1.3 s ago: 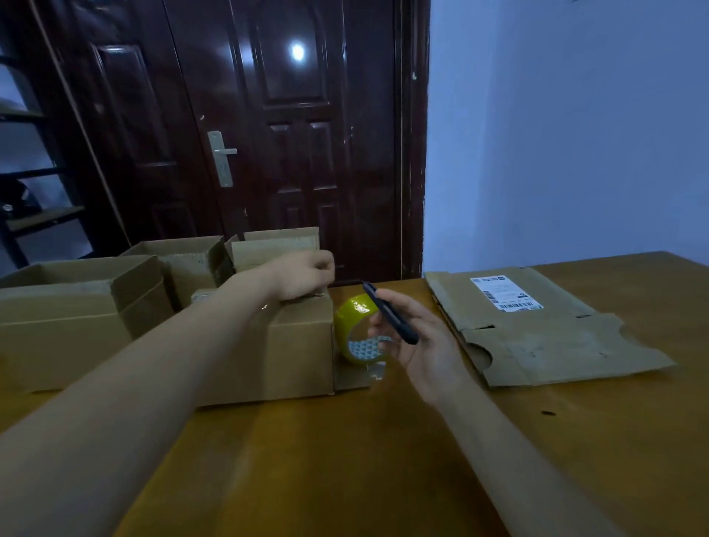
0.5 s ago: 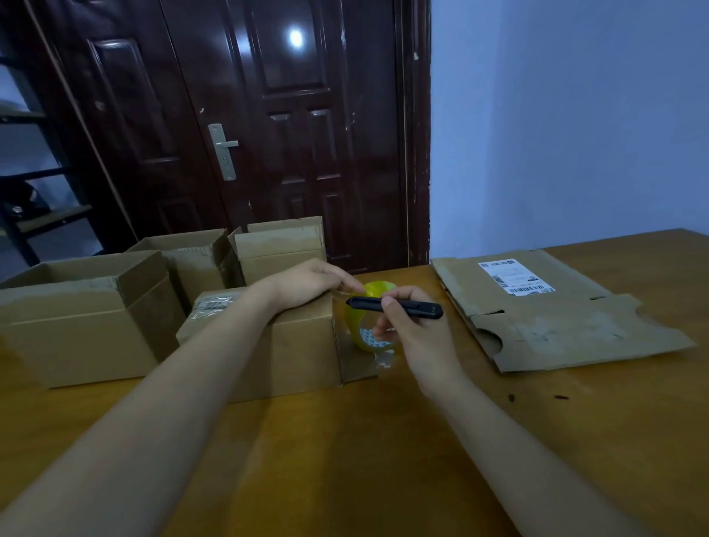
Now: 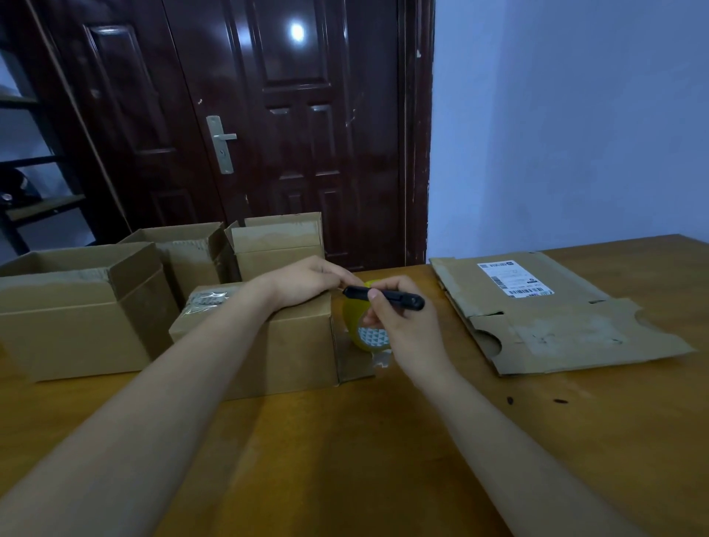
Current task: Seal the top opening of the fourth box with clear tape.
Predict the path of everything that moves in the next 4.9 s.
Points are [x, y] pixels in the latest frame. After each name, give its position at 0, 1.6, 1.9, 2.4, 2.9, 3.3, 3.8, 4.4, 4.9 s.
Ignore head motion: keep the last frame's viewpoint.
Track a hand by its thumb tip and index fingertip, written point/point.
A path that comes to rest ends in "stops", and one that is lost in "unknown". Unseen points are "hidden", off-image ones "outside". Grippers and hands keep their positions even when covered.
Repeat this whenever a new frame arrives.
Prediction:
yellow roll of clear tape: [369, 321] [381, 309] [364, 305] [366, 311] [369, 310] [366, 313] [371, 313] [381, 275] [343, 258]
black pen-shaped cutter: [383, 297] [282, 466] stops
left hand: [338, 281]/[367, 291] [349, 292]/[370, 290] [343, 282]/[369, 289] [346, 288]/[353, 289] [346, 296]/[341, 313] [344, 281]/[348, 294] [341, 283]/[347, 280] [403, 238]/[381, 269] [334, 247]/[347, 261]
right hand: [371, 290]/[368, 292] [340, 350]/[337, 347] [348, 311]/[375, 259] [352, 289]/[353, 272] [355, 287]/[352, 277] [356, 287]/[348, 284] [366, 283]/[358, 271] [397, 225]/[386, 219] [357, 222]/[344, 224]

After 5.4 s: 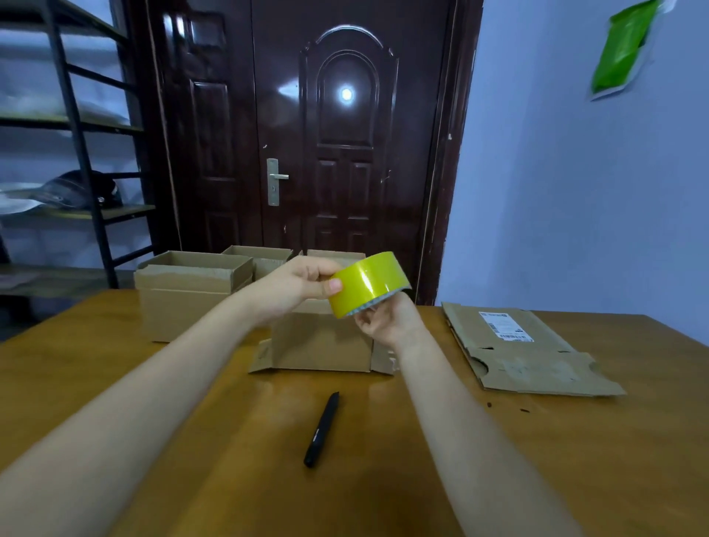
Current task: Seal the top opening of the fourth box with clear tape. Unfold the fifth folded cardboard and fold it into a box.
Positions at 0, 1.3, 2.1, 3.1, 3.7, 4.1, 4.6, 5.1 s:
yellow roll of clear tape: [368, 285] [256, 397] stops
plain small cardboard box: [321, 334] [325, 331] [362, 260] [310, 311] [304, 311] stops
cardboard box with white shipping label: [523, 348] [523, 348] [523, 348] [523, 348] [523, 348] [523, 348] [518, 349] [509, 339]
left hand: [351, 280]/[363, 288] [281, 277]/[264, 286] [309, 208]/[300, 228] [282, 316]/[268, 303] [286, 319]/[281, 327] [412, 332]/[402, 332] [499, 362]/[482, 355] [488, 346]/[475, 339]
right hand: [371, 285]/[362, 283] [365, 281]/[373, 292] [416, 217]/[413, 233] [346, 323]/[354, 302] [394, 325]/[389, 313] [493, 335]/[487, 326] [592, 379]/[602, 369] [578, 372]/[580, 379]

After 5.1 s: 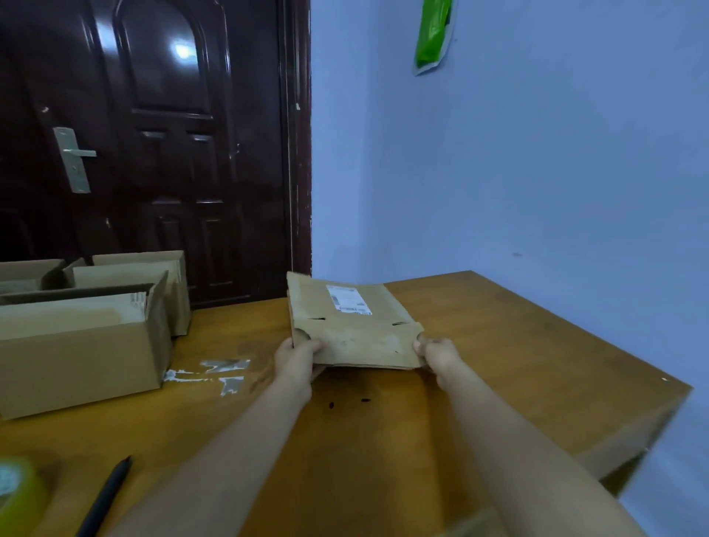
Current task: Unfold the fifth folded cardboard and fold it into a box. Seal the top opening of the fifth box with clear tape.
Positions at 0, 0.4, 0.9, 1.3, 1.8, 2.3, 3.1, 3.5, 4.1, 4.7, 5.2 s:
cardboard box with white shipping label: [354, 322] [335, 238] [285, 295] [284, 319] [290, 320] [272, 315] [269, 323] [275, 325] [274, 332] [269, 322] [272, 320]
left hand: [325, 340]/[313, 335] [310, 291]/[304, 275] [177, 273]/[179, 258] [192, 311]/[163, 287] [207, 293]/[207, 263] [231, 268]/[225, 229] [216, 263]/[226, 264] [216, 276]/[177, 236] [214, 274]/[233, 268] [190, 259]/[196, 228] outside
right hand: [414, 343]/[417, 348] [347, 329]/[349, 333] [363, 309]/[365, 309] [369, 323]/[355, 325] [369, 312]/[353, 323] [347, 231]/[335, 265] [316, 240]/[325, 265] [321, 257]/[341, 224] [317, 255]/[315, 268] [305, 241]/[310, 228] [45, 414]/[41, 391]

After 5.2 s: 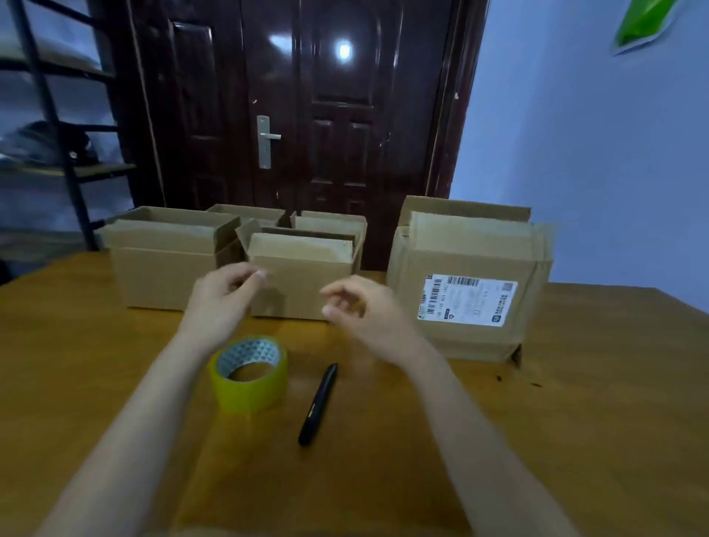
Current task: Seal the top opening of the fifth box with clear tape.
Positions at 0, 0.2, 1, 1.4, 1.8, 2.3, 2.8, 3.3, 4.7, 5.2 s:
yellow roll of clear tape: [249, 373] [249, 373] [255, 369] [256, 364] [260, 342] [246, 342] [245, 345] [362, 236] [614, 185] [623, 175]
left hand: [264, 268]/[276, 269] [265, 319]/[273, 325] [273, 392]/[273, 376] [260, 377]/[261, 361] [250, 343]/[249, 339] [249, 338]/[232, 325] [216, 316]/[217, 326] [315, 227]/[319, 221] [415, 71]/[422, 78] [383, 124]/[386, 133]
right hand: [324, 306]/[319, 290] [271, 383]/[283, 324] [280, 388]/[294, 372] [283, 373]/[288, 350] [265, 342]/[275, 339] [214, 322]/[233, 318] [212, 311]/[223, 294] [375, 245]/[380, 199] [649, 147]/[631, 135] [681, 142]/[668, 137]

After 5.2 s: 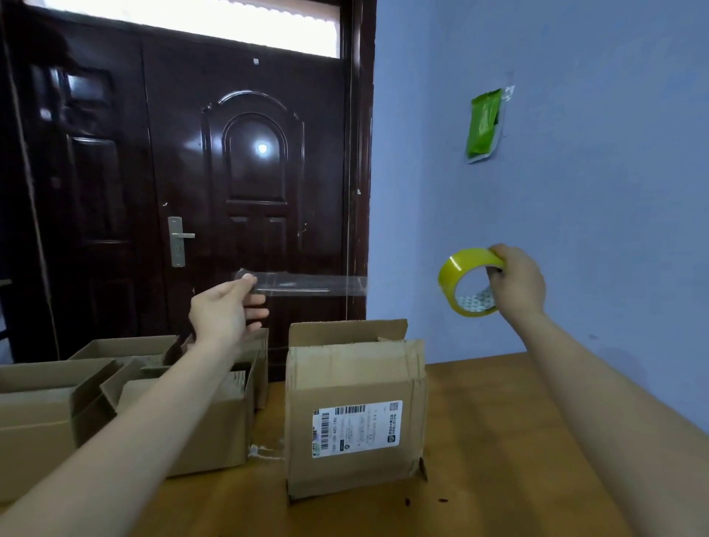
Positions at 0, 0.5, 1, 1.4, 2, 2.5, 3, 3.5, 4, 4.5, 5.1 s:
yellow roll of clear tape: [472, 282] [484, 287] [493, 286] [500, 294] [492, 302] [484, 303] [467, 295] [434, 297] [398, 331] [396, 331] [411, 337]
cardboard box with white shipping label: [356, 410] [356, 410] [354, 410] [356, 406] [358, 418] [364, 419] [365, 423] [365, 426] [365, 428] [362, 427] [353, 438]
left hand: [250, 273]/[256, 277] [264, 317]/[278, 316] [272, 310]/[287, 306] [294, 298]/[302, 292] [300, 309]/[299, 303] [313, 323]/[314, 315] [298, 339]/[303, 336] [292, 350]/[298, 344] [288, 350]/[296, 345] [286, 349]/[295, 342] [286, 351]/[293, 349]
right hand: [497, 264]/[489, 258] [507, 275]/[495, 266] [516, 278]/[499, 266] [522, 283]/[509, 273] [512, 292]/[499, 282] [504, 294]/[490, 283] [482, 286]/[475, 284] [443, 282]/[439, 286] [399, 326]/[401, 332] [399, 326]/[400, 331] [416, 331]/[412, 332]

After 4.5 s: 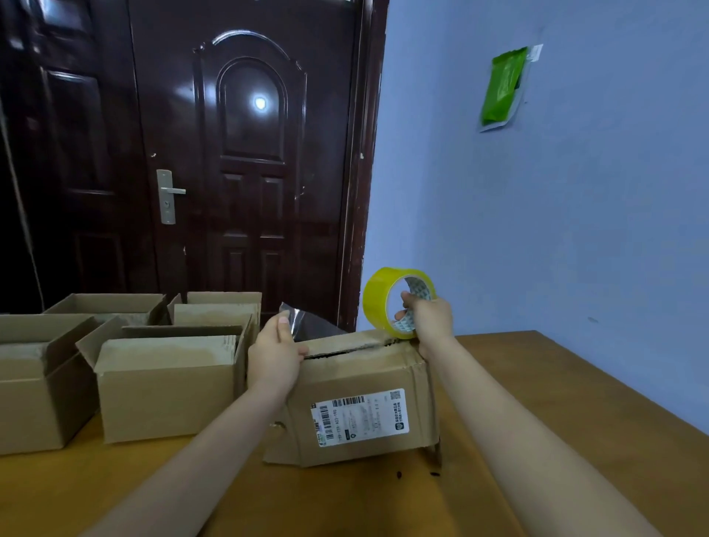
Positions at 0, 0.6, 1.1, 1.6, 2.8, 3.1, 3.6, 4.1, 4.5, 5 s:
yellow roll of clear tape: [399, 302] [414, 310] [432, 300] [463, 301] [477, 340] [468, 350] [458, 368] [456, 371] [455, 372] [445, 379]
cardboard box with white shipping label: [357, 399] [348, 410] stops
left hand: [280, 314]/[290, 308] [281, 317]/[288, 316] [278, 328]/[290, 345] [271, 335]/[284, 349] [254, 342]/[264, 344] [246, 351]/[262, 357] [249, 337]/[270, 340] [257, 344]/[267, 347] [249, 366]/[259, 379] [273, 390]/[286, 408]
right hand: [402, 298]/[403, 303] [420, 304]/[416, 304] [446, 292]/[443, 296] [486, 294]/[478, 285] [497, 326]/[491, 326] [491, 340]/[482, 335] [483, 361]/[477, 352] [480, 363]/[472, 350] [479, 363]/[471, 349] [467, 378]/[459, 365]

